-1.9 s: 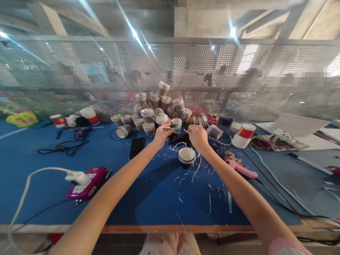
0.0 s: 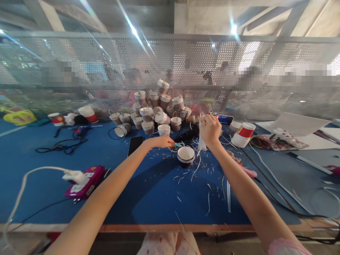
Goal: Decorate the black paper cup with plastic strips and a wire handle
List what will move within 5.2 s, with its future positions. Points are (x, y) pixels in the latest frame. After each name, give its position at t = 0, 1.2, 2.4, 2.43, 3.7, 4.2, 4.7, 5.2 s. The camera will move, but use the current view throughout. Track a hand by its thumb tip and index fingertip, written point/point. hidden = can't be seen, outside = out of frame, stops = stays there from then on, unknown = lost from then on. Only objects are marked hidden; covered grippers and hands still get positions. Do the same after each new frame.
thin black cord: (187, 135) (181, 124) (178, 130) (178, 130) (179, 131) (182, 130) (179, 121) (167, 131)
small teal cutting tool: (176, 145) (176, 126) (175, 128) (175, 128) (184, 141) (182, 132) (166, 120) (133, 145)
left hand: (175, 148)/(172, 148) (176, 127)/(176, 124) (178, 130)/(179, 131) (178, 130)/(179, 131) (186, 138)/(174, 138) (181, 132)/(182, 129) (168, 121)/(163, 127) (140, 143)/(135, 142)
right hand: (205, 118)/(201, 124) (191, 127)/(190, 132) (180, 136)/(181, 135) (180, 135)/(181, 135) (179, 127)/(185, 137) (190, 125)/(190, 134) (199, 121)/(198, 129) (206, 120)/(205, 126)

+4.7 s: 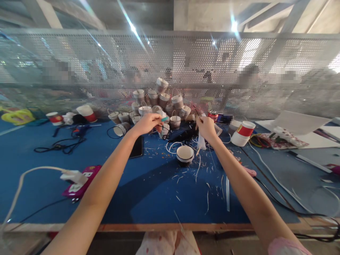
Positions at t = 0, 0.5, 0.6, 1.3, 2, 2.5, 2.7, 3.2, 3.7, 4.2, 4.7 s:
thin black cord: (178, 120) (166, 130) (166, 131) (187, 121) (178, 126) (174, 129) (174, 130) (176, 128) stops
small teal cutting tool: (164, 119) (131, 145) (129, 146) (185, 133) (173, 119) (173, 120) (173, 121) (175, 123) stops
left hand: (166, 120)/(162, 126) (138, 142)/(133, 141) (134, 143)/(132, 142) (185, 134)/(181, 135) (174, 121)/(174, 115) (175, 122)/(176, 124) (175, 122)/(173, 124) (176, 123)/(171, 121) (175, 123)/(170, 119) stops
right hand: (198, 120)/(197, 128) (205, 118)/(204, 125) (205, 119)/(203, 126) (191, 119)/(193, 130) (182, 128)/(185, 138) (177, 132)/(179, 139) (182, 136)/(182, 140) (184, 133)/(184, 134) (187, 132)/(186, 133) (188, 134)/(187, 136) (186, 132)/(188, 133)

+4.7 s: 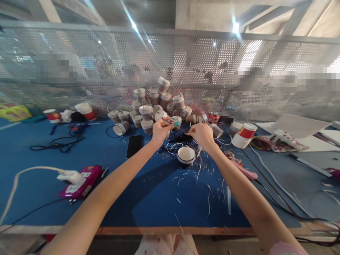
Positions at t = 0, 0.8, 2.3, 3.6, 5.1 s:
small teal cutting tool: (176, 124) (183, 128) (180, 125) (181, 126) (183, 129)
left hand: (177, 124)/(171, 119) (183, 128)/(178, 122) (180, 126)/(174, 119) (180, 126)/(173, 120) (183, 130)/(178, 122)
right hand: (187, 133)/(189, 134) (186, 131)/(186, 132) (189, 130)/(189, 132) (186, 129)/(184, 131) (180, 135)/(180, 135)

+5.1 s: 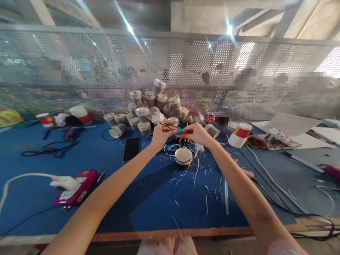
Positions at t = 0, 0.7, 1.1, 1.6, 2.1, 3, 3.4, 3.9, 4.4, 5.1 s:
small teal cutting tool: (179, 131) (181, 131) (179, 130) (177, 128) (179, 131) (178, 130) (179, 131) (176, 127) (174, 126) (173, 125)
left hand: (179, 131)/(174, 124) (180, 131)/(174, 123) (179, 130)/(172, 122) (177, 129)/(172, 123) (179, 132)/(174, 123) (178, 130)/(172, 122) (178, 131)/(173, 122) (176, 128)/(170, 121) (175, 126)/(167, 120) (172, 125)/(166, 118)
right hand: (177, 136)/(177, 136) (183, 130)/(184, 132) (184, 134)/(181, 136) (184, 132)/(186, 133) (183, 134)/(181, 136) (185, 132)/(183, 133) (186, 134)/(183, 135) (185, 130)/(186, 133) (184, 130)/(185, 133) (189, 135)/(188, 138)

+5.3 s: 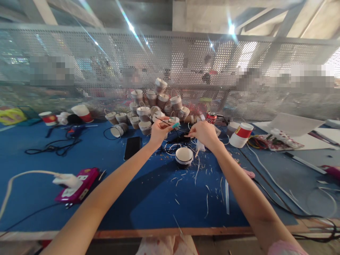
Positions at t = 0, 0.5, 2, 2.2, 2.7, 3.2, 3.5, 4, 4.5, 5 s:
thin black cord: (173, 127) (171, 125) (173, 126) (173, 126) (172, 125) (167, 122) (162, 121) (172, 127) (174, 129) (175, 130)
small teal cutting tool: (175, 125) (169, 122) (167, 119) (167, 119) (167, 119) (166, 119) (165, 118) (169, 123) stops
left hand: (176, 126)/(169, 119) (169, 122)/(162, 116) (167, 120)/(161, 116) (167, 120)/(161, 116) (167, 121)/(161, 114) (167, 120)/(160, 115) (165, 118)/(158, 114) (169, 124)/(165, 118) (169, 125)/(163, 123) (169, 125)/(164, 123)
right hand: (189, 134)/(190, 134) (190, 135)/(190, 140) (196, 136)/(195, 136) (196, 135)/(195, 135) (195, 133)/(196, 132) (194, 131)/(197, 132) (193, 131)/(193, 134) (196, 136)/(199, 135) (192, 136)/(197, 135) (193, 140)/(194, 140)

